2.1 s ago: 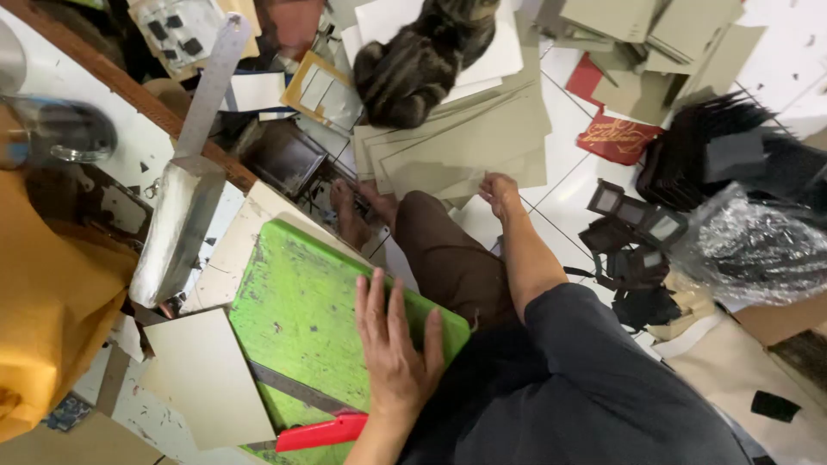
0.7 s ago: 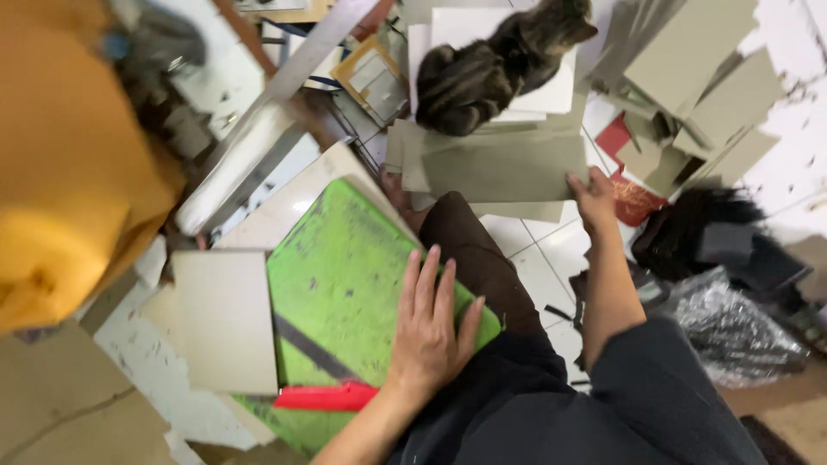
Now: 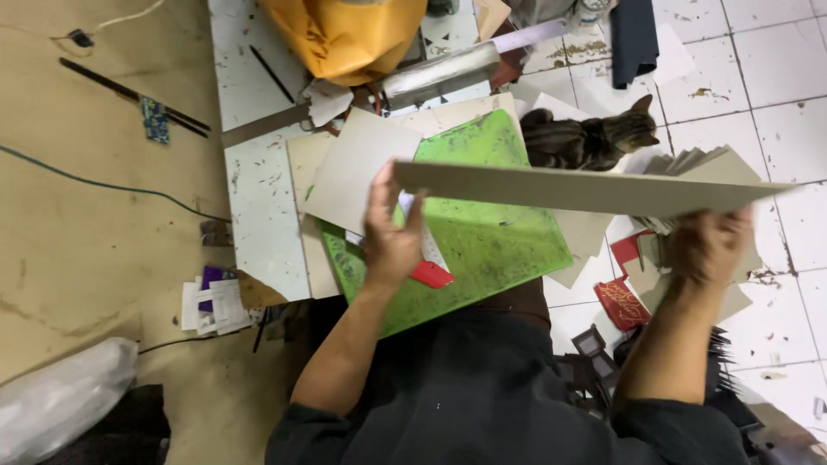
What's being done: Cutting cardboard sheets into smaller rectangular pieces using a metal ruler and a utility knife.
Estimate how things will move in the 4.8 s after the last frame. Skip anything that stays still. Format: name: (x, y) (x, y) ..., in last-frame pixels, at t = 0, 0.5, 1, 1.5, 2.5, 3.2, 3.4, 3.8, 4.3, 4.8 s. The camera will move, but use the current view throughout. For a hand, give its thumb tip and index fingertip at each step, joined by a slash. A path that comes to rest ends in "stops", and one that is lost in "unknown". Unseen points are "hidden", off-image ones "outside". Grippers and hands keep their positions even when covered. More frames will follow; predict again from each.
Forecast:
long grey cardboard sheets: (581, 191) (557, 191) (560, 185) (567, 188) (582, 183) (510, 208) (508, 203) (520, 193) (505, 187) (515, 198)
short grey cardboard rectangle: (362, 168) (362, 168) (362, 168) (362, 168) (362, 168) (369, 168) (363, 162) (423, 196) (439, 213) (450, 232)
red utility knife: (424, 271) (424, 271) (424, 271) (424, 271) (408, 231) (307, 195) (288, 185) (324, 178) (359, 165) (372, 160)
steel ruler: (424, 232) (424, 232) (424, 232) (424, 232) (424, 232) (424, 232) (424, 232) (424, 232) (424, 232) (371, 186)
left hand: (429, 194)/(399, 157) (415, 225)/(397, 195) (421, 227)/(401, 196) (431, 232)/(409, 197) (404, 233)/(405, 236) (334, 205)/(311, 215) (319, 196)/(308, 205) (351, 195)/(346, 200) (373, 180)/(352, 165) (385, 174)/(366, 157)
right hand: (707, 205)/(740, 188) (659, 183)/(700, 145) (667, 173)/(711, 131) (702, 158)/(705, 132) (573, 141)/(576, 144) (479, 176)/(480, 178) (474, 172)/(475, 177) (515, 134)/(501, 118) (442, 241)/(429, 172) (448, 230)/(450, 191)

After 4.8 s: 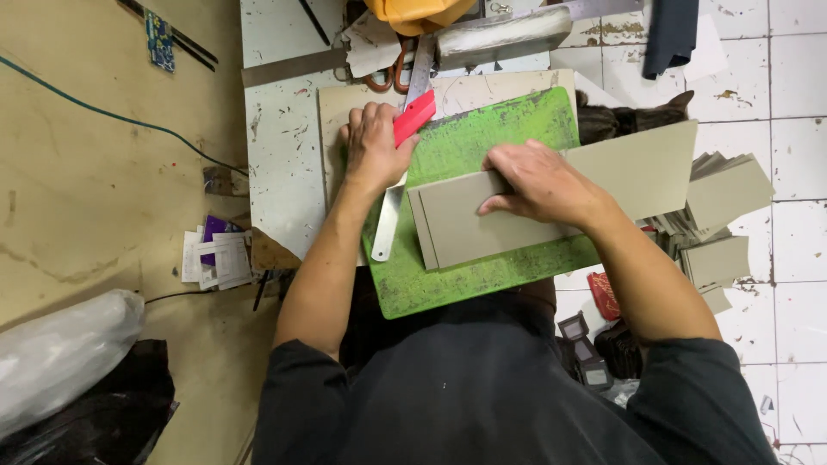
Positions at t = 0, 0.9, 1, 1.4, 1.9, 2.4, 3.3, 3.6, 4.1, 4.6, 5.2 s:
long grey cardboard sheets: (562, 191) (597, 206) (596, 207) (591, 205) (597, 206) (608, 205) (539, 192) stops
short grey cardboard rectangle: (485, 217) (508, 220) (512, 220) (513, 219) (515, 216) (520, 218) (470, 211) stops
left hand: (416, 143)/(397, 122) (447, 233)/(426, 204) (447, 235)/(421, 204) (442, 233)/(415, 200) (456, 233)/(426, 201) (452, 234)/(437, 205) (417, 218)/(413, 222) (416, 217)/(412, 222) (406, 225)/(404, 223) (492, 262)/(481, 176) (500, 255)/(486, 180)
right hand: (484, 215)/(491, 173) (578, 196)/(617, 162) (662, 205)/outside (677, 201)/(766, 159) (567, 213)/(591, 171) (597, 207)/(583, 194) (522, 171)/(517, 149) (519, 226)/(517, 199) (512, 233)/(512, 212) (513, 234)/(515, 213) (535, 165)/(540, 166)

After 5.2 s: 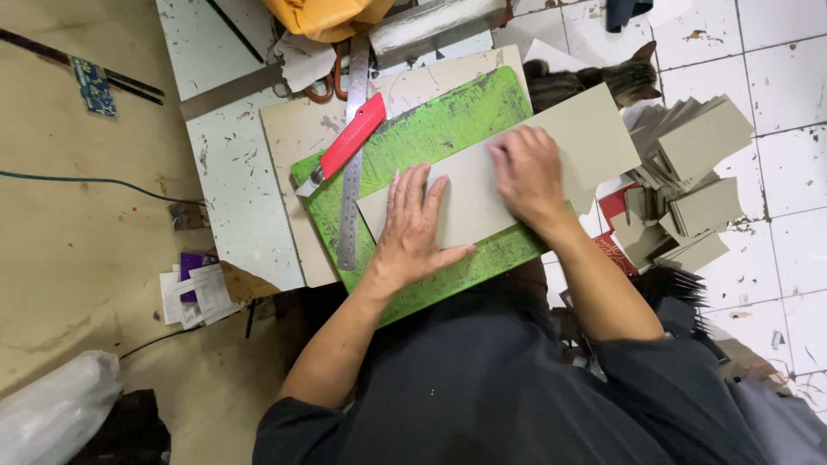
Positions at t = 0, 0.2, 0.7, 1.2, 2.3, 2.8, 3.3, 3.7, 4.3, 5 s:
red utility knife: (344, 145) (344, 145) (353, 135) (329, 127) (528, 220) (545, 212) (568, 258) (526, 290) (525, 283) (522, 284)
steel ruler: (353, 155) (353, 155) (353, 155) (330, 164) (473, 182) (489, 178) (495, 190) (492, 184) (496, 172) (495, 170)
left hand: (472, 251)/(445, 177) (473, 252)/(443, 179) (379, 159)/(343, 121) (341, 150)/(331, 131) (464, 206)/(493, 183) (472, 185)/(462, 157) (474, 189)/(462, 162) (485, 194)/(476, 157) stops
right hand: (494, 152)/(501, 153) (569, 214)/(574, 217) (566, 216)/(575, 220) (510, 229)/(511, 228) (507, 255)/(522, 234) (526, 240)/(531, 225) (560, 271)/(564, 255) (523, 290)/(529, 251) (521, 280)/(526, 242) (519, 279)/(525, 242)

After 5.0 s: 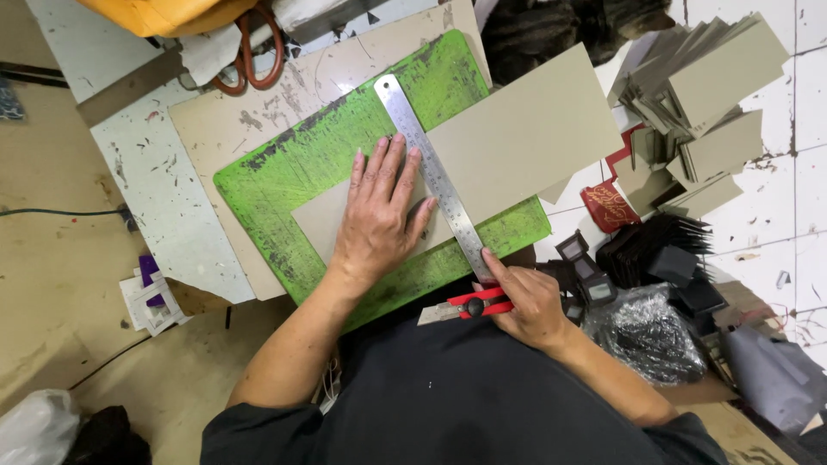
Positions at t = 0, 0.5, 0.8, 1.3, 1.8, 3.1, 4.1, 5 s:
red utility knife: (474, 305) (474, 304) (474, 304) (475, 302) (476, 300) (487, 292) (460, 175) (514, 239)
steel ruler: (437, 181) (437, 180) (437, 180) (436, 179) (438, 181) (442, 184) (446, 197) (446, 197)
left hand: (437, 201)/(420, 151) (436, 200)/(420, 152) (437, 200)/(420, 152) (437, 200)/(421, 152) (438, 200)/(421, 153) (462, 223)/(421, 155) (442, 209)/(421, 153) (465, 230)/(419, 154)
right hand: (478, 289)/(482, 252) (480, 289)/(484, 251) (478, 288)/(481, 249) (476, 288)/(481, 251) (476, 286)/(480, 251) (486, 289)/(493, 249) (485, 213)/(467, 155) (540, 296)/(517, 235)

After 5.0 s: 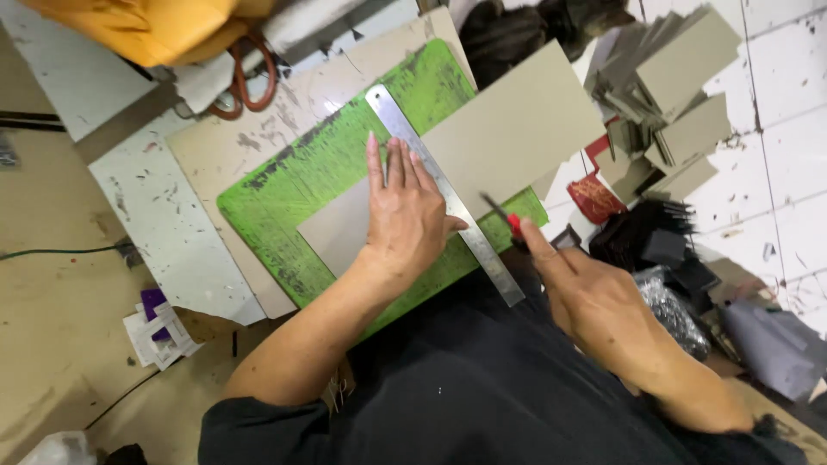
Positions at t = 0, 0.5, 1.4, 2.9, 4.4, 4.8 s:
red utility knife: (514, 227) (449, 169) (455, 169) (450, 177) (510, 236) (444, 166)
left hand: (466, 227)/(415, 158) (444, 202)/(416, 157) (464, 223)/(415, 158) (460, 220)/(414, 159) (464, 230)/(413, 162) (453, 212)/(414, 159)
right hand: (546, 279)/(518, 223) (480, 206)/(450, 156) (488, 214)/(461, 160) (490, 228)/(457, 175) (542, 287)/(516, 234) (477, 210)/(452, 157)

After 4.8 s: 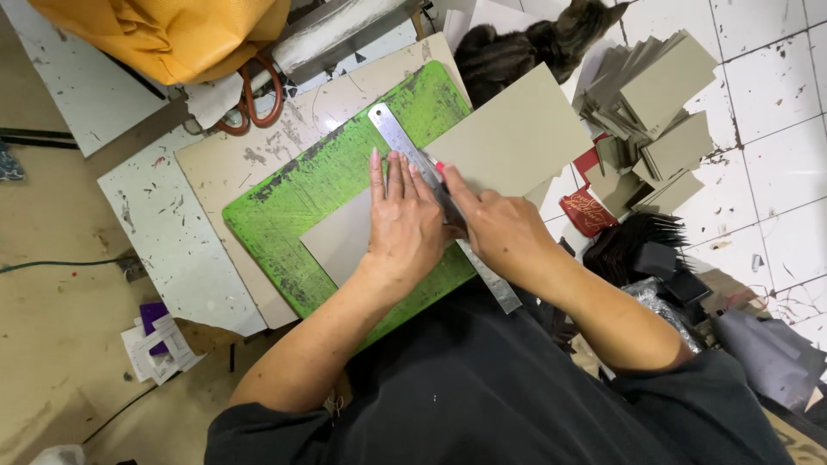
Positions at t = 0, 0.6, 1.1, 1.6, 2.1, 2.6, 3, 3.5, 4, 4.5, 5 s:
red utility knife: (443, 174) (505, 265) (442, 176) (503, 271) (445, 174) (492, 255) (465, 195) (468, 220) (467, 199) (462, 212) (480, 204)
left hand: (452, 219)/(415, 168) (462, 237)/(414, 171) (460, 231)/(413, 168) (461, 238)/(414, 172) (458, 232)/(414, 171) (460, 237)/(413, 173) (462, 240)/(414, 172) (455, 236)/(412, 173) (461, 240)/(413, 173) (453, 233)/(413, 172) (459, 241)/(412, 174)
right hand: (475, 216)/(450, 166) (540, 307)/(513, 260) (471, 218)/(444, 170) (539, 316)/(509, 267) (475, 217)/(449, 168) (525, 302)/(498, 250) (501, 246)/(471, 192) (502, 270)/(474, 217) (502, 249)/(474, 198) (493, 251)/(461, 203) (512, 257)/(486, 203)

